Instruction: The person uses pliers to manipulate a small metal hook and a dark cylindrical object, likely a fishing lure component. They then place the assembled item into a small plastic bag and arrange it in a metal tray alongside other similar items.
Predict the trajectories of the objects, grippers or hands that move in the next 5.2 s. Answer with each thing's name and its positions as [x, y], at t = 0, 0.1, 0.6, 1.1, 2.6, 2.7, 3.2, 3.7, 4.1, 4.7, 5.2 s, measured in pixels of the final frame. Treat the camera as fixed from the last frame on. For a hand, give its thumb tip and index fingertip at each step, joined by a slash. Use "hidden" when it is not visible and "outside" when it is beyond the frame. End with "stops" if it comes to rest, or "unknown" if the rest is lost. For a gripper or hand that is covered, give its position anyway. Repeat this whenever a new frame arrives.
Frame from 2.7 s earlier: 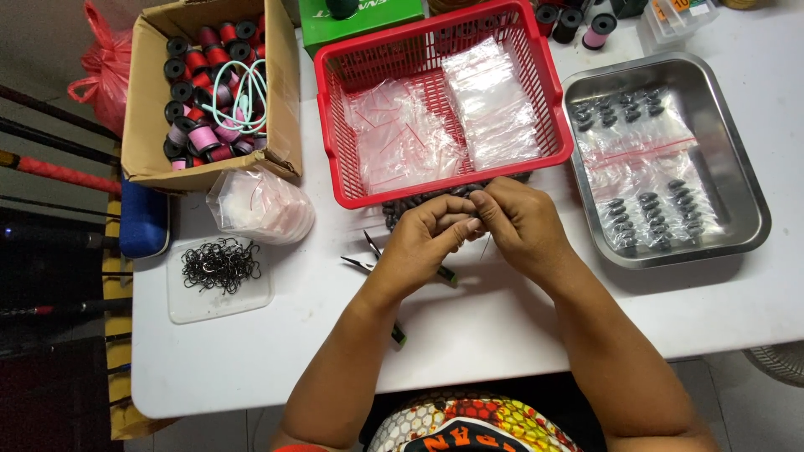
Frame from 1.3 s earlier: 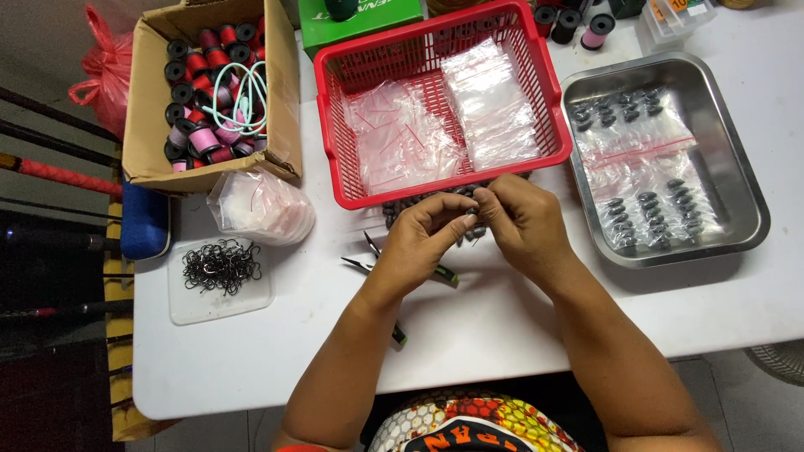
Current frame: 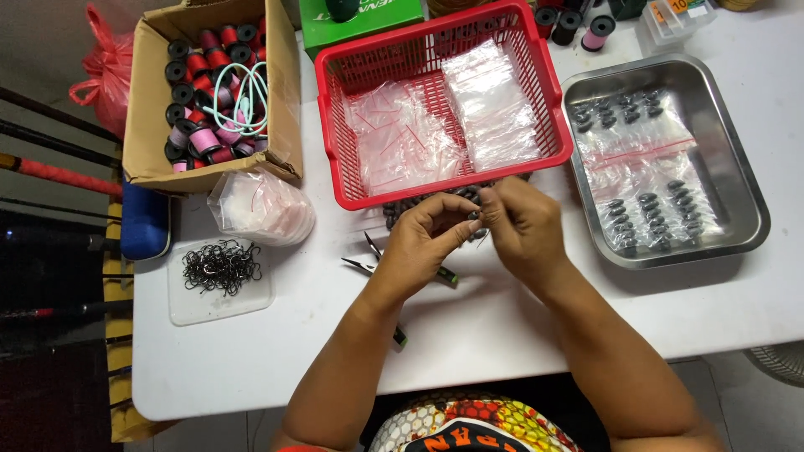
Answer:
dark oval fishing sinker: [474, 216] [470, 218] [474, 218] [476, 219] [463, 220] [467, 219] [479, 215] [471, 212] [478, 218] [441, 190] [428, 186]
thin metal needle: [482, 237] [480, 243] [483, 238] [485, 238] [473, 246] [475, 240] [479, 240] [478, 242] [512, 199] [478, 205] hidden
left hand: [485, 224]/[482, 208] [479, 224]/[477, 209] [485, 225]/[481, 209] [485, 226]/[480, 210] [483, 224]/[472, 214] [481, 225]/[472, 212] [480, 220]/[482, 210] [470, 210]/[490, 222] [474, 215]/[486, 222] [438, 195]/[446, 180] [424, 189]/[426, 179]
right hand: [484, 190]/[486, 220] [475, 197]/[481, 227] [488, 188]/[494, 222] [493, 186]/[491, 215] [465, 199]/[477, 233] [481, 190]/[492, 224] [489, 187]/[491, 223] [476, 189]/[485, 229] [523, 164]/[520, 203] [496, 187]/[487, 202] [475, 194]/[466, 194]

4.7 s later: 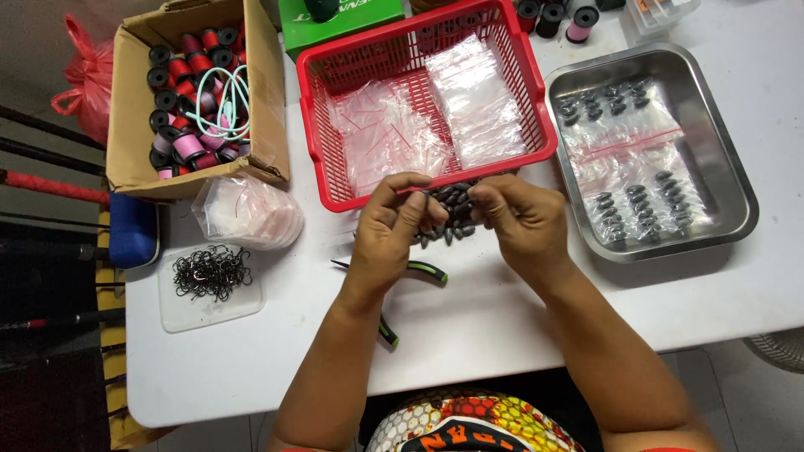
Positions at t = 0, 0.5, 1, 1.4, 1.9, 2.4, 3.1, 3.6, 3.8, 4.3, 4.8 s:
dark oval fishing sinker: [423, 190] [410, 186] [428, 200] [431, 201] [402, 192] [396, 187] [467, 253] [466, 299] [481, 296] [425, 271] [413, 272]
green and black needle-nose pliers: [381, 276] [381, 276] [381, 276] [381, 276] [381, 276] [381, 276] [381, 276] [381, 276] [381, 276] [381, 278] [383, 303]
left hand: [419, 195]/[428, 179] [405, 190]/[407, 179] [436, 204]/[420, 186] [442, 205]/[431, 197] [405, 194]/[399, 186] [395, 193]/[390, 182] [461, 258]/[457, 247] [467, 302]/[467, 299] [455, 317]/[456, 301] [392, 332]/[408, 311] [389, 351]/[397, 344]
right hand: [477, 185]/[469, 200] [458, 193]/[450, 193] [482, 183]/[466, 177] [486, 183]/[470, 177] [553, 151]/[536, 145] [532, 125]/[532, 132] [468, 272]/[465, 256] [466, 313]/[463, 299] [487, 303]/[486, 292] [426, 279]/[416, 262] [415, 278]/[405, 266]

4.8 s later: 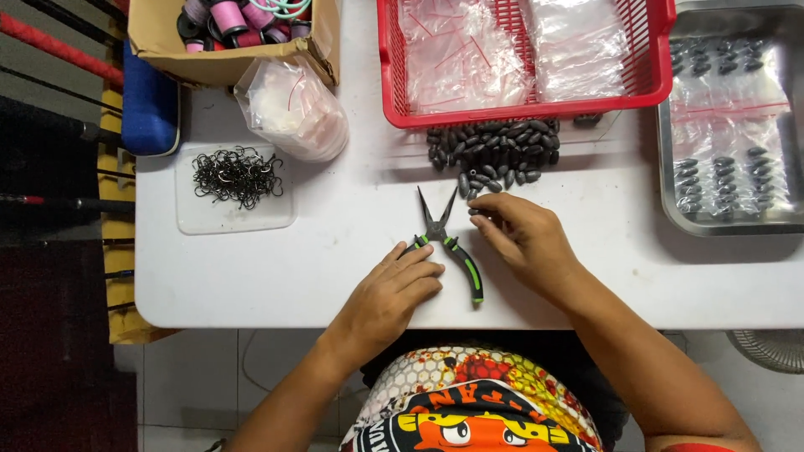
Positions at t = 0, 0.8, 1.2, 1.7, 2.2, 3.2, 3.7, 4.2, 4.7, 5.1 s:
dark oval fishing sinker: [476, 211] [466, 194] [485, 162] [498, 243] hidden hidden hidden [551, 229] [553, 232] [552, 237]
green and black needle-nose pliers: [436, 239] [438, 264] [437, 264] [472, 255] [469, 257] [471, 255] stops
left hand: [434, 289]/[442, 284] [428, 311]/[430, 313] [478, 334]/[440, 267] [479, 307]/[476, 266] [480, 298]/[479, 262] stops
right hand: [476, 218]/[468, 203] [470, 195]/[463, 185] [487, 168]/[484, 158] [498, 247]/[497, 237] [484, 247]/[487, 243] [487, 246]/[489, 244] [483, 247]/[484, 243] [561, 226]/[543, 225] [562, 232]/[547, 228] [558, 237]/[551, 227]

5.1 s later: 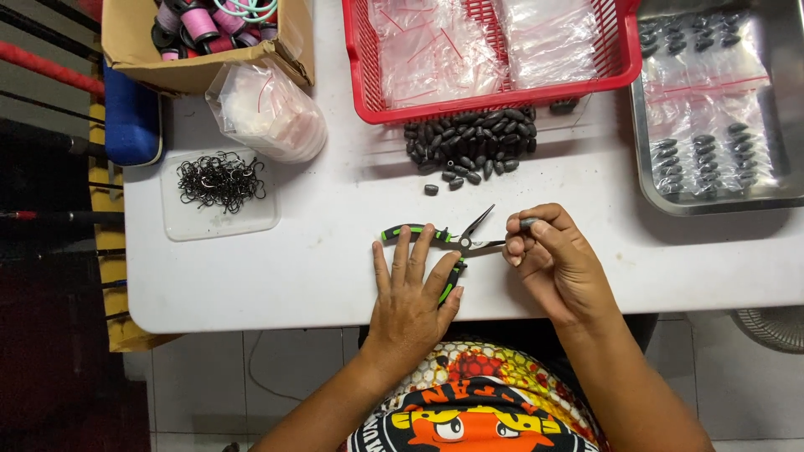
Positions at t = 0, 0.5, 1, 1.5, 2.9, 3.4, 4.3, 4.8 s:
dark oval fishing sinker: [529, 225] [523, 225] [505, 230] hidden hidden hidden hidden [503, 234]
right hand: [534, 224]/[527, 215] [525, 229]/[515, 214] [502, 237]/[501, 221] [467, 244]/[464, 240] [481, 248]/[470, 234] [467, 249]/[463, 246] [468, 254]/[466, 254] [501, 244]/[497, 230]

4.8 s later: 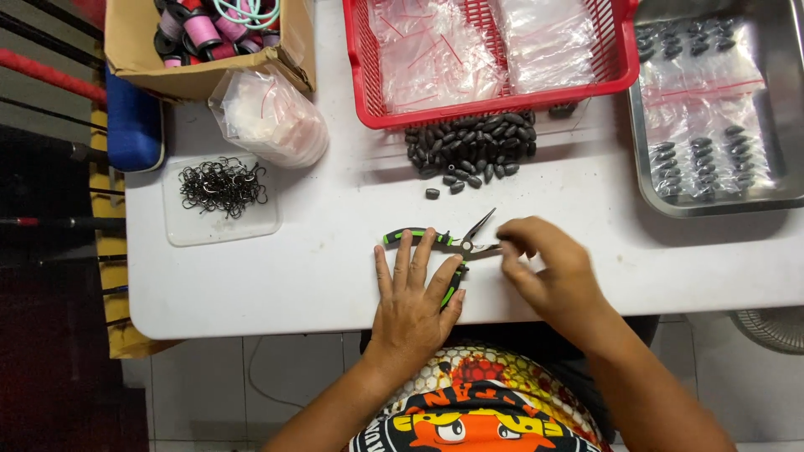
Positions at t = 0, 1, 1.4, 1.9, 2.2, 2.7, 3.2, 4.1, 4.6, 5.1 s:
dark oval fishing sinker: [504, 236] [444, 228] [422, 225] [427, 233] [430, 224] [463, 56] outside outside [533, 5] outside
small clear zip bag: hidden hidden hidden [413, 30] [436, 1] [494, 45] outside outside outside outside
left hand: [463, 291]/[461, 256] [446, 230]/[459, 227] [430, 226]/[445, 221] [433, 236]/[448, 230] [435, 231]/[446, 216] [476, 69]/[486, 43] outside outside [540, 23]/outside [519, 4]/outside
right hand: [502, 246]/[498, 232] [449, 235]/[441, 226] [471, 67]/[468, 47] [413, 46]/[423, 51] outside [519, 10]/[506, 6] outside outside outside [527, 3]/outside

